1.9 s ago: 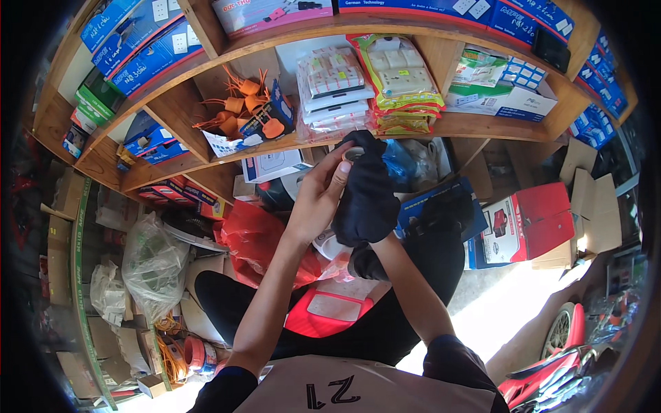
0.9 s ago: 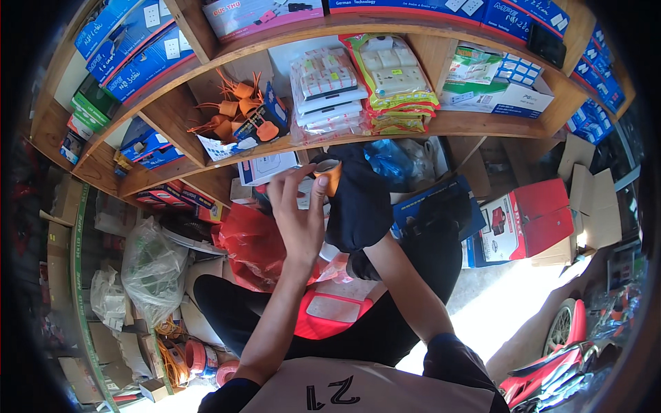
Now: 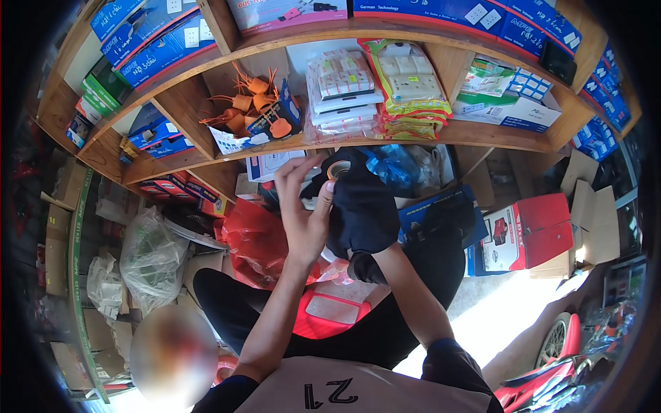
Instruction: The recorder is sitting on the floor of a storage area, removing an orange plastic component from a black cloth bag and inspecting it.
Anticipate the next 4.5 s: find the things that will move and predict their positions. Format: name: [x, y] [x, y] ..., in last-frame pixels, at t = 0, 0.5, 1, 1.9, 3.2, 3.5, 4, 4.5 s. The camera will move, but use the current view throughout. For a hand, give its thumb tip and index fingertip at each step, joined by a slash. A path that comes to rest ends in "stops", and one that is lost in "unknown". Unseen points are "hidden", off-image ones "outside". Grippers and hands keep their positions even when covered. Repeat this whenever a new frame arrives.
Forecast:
black cloth: [362, 206] [364, 208] [361, 208] [351, 221] [355, 219] [346, 214] [344, 208] [351, 216]
orange lamp socket with wires: [339, 172] [342, 172] [334, 180] [324, 183] [299, 177] [279, 156] [297, 178] [299, 179]
left hand: [333, 182]/[322, 160] [339, 184]/[327, 162] [351, 199]/[327, 156] [314, 185]/[319, 178] [311, 170]/[311, 158] [257, 149]/[280, 130] [297, 169]/[294, 166] [309, 174]/[300, 164]
right hand: [336, 192]/[333, 179] [330, 193]/[330, 172] [325, 187]/[322, 166] [315, 205]/[314, 169] [315, 203]/[317, 193] [313, 205]/[313, 191] [308, 203]/[309, 182] [314, 208]/[315, 198]

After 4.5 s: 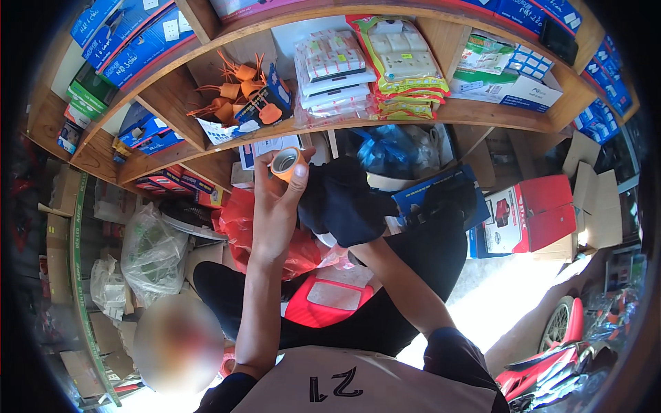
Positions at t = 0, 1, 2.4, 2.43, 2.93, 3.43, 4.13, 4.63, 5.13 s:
black cloth: [346, 201] [368, 202] [346, 192] [346, 188] [338, 197] [345, 203] [334, 208] [360, 195] [370, 201]
orange lamp socket with wires: [289, 166] [339, 198] [311, 168] [313, 168] [283, 170] [292, 187] [278, 160] [311, 175] [303, 157]
left hand: [298, 161]/[290, 150] [314, 183]/[332, 181] [301, 197]/[310, 147] [300, 197]/[310, 149] [301, 186]/[295, 174] [292, 165]/[296, 177] [287, 135]/[289, 159] [299, 140]/[321, 155] [275, 142]/[289, 143]
right hand: [307, 195]/[308, 185] [374, 168]/[343, 180] [315, 187]/[316, 151] [315, 186]/[317, 151] [313, 185]/[307, 163] [321, 212]/[322, 184] [303, 232]/[303, 214] [324, 197]/[313, 180] [334, 204]/[334, 183]

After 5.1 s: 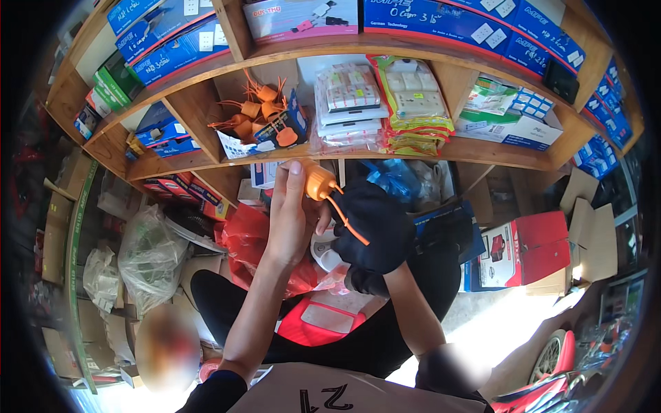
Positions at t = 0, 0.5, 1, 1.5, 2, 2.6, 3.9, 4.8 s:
black cloth: [374, 227] [369, 228] [378, 210] [370, 217] [369, 211] [356, 219] [349, 221] [337, 230]
orange lamp socket with wires: [317, 182] [361, 179] [333, 175] [339, 187] [336, 179] [317, 196] [312, 199] [312, 198]
left hand: [294, 165]/[306, 167] [351, 196]/[357, 168] [323, 172]/[332, 162] [322, 176]/[337, 178] [338, 179]/[332, 171] [311, 174]/[326, 195] [309, 190]/[314, 197] [322, 202]/[310, 186]
right hand: [340, 228]/[342, 208] [328, 212]/[340, 170] [346, 208]/[348, 191] [336, 208]/[339, 175] [335, 204]/[334, 192] [322, 208]/[318, 199] [326, 196]/[320, 189] [321, 197]/[317, 196]

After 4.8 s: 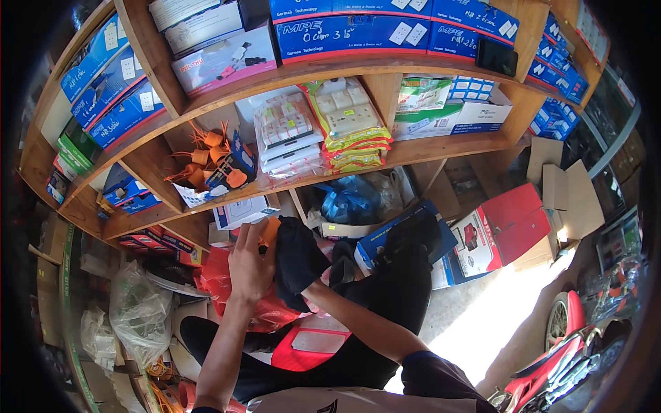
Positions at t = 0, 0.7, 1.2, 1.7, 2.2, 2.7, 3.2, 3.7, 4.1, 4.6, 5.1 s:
black cloth: [299, 258] [305, 249] [299, 240] [298, 254] [319, 239] [310, 240] [308, 265] [311, 253] [309, 263] [302, 262] [301, 270]
orange lamp socket with wires: [268, 232] [265, 230] [255, 234] [247, 238] [271, 224] [272, 234] [274, 244] [272, 228] [265, 248] [262, 257] [265, 255]
left hand: [275, 235]/[262, 222] [274, 234]/[262, 226] [253, 220]/[265, 236] [254, 234]/[261, 236] [260, 222]/[267, 211] [276, 258]/[279, 222] [281, 244]/[270, 242] [272, 229]/[279, 236] [254, 233]/[267, 244] [256, 245]/[270, 250] [219, 270]/[235, 234]
right hand: [276, 230]/[273, 229] [283, 218]/[273, 209] [271, 230]/[261, 213] [262, 248]/[254, 242] [285, 244]/[286, 235] [307, 252]/[298, 240] [278, 250]/[274, 234] [275, 245]/[274, 251] [271, 266]/[269, 259] [265, 278]/[262, 269] [263, 271]/[262, 262]

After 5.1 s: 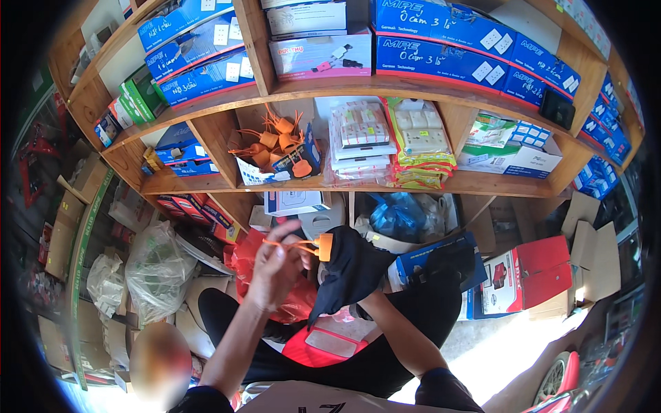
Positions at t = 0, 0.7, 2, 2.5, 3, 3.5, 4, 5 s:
black cloth: [351, 268] [352, 276] [372, 259] [362, 264] [360, 263] [356, 257] [356, 260] [378, 256]
orange lamp socket with wires: [323, 247] [324, 240] [297, 66] [292, 70] [281, 77] stops
orange lamp socket with wires: hidden hidden hidden hidden hidden [261, 156] [261, 147] [338, 233]
left hand: [281, 249]/[299, 220] [337, 258]/[322, 232] [304, 62]/[295, 60] [308, 86]/[307, 69] [285, 106]/[284, 102] [265, 159]/[265, 150] [264, 152]/[257, 140] [351, 223]/[344, 233]
right hand: [315, 261]/[315, 252] [317, 262]/[314, 240] [342, 247]/[340, 233] [333, 253]/[330, 242] [336, 251]/[338, 244] [330, 251]/[326, 245] [330, 254]/[329, 236] [348, 241]/[350, 230]

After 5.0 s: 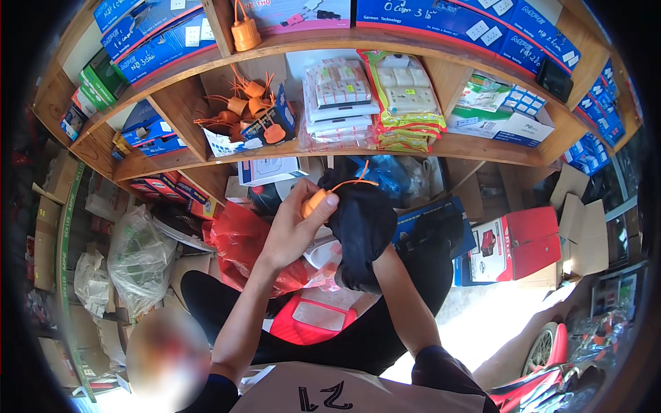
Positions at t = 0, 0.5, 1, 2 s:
black cloth: [362, 227] [388, 196] [362, 227] hidden
orange lamp socket with wires: [317, 204] [293, 235] [312, 230] hidden
left hand: [331, 193]/[324, 203] [277, 207]/[305, 225] [305, 196]/[330, 219] [55, 172]/outside
right hand: [329, 211]/[330, 199] [364, 182]/[365, 169] [326, 215]/[323, 201] [350, 199]/[350, 191]

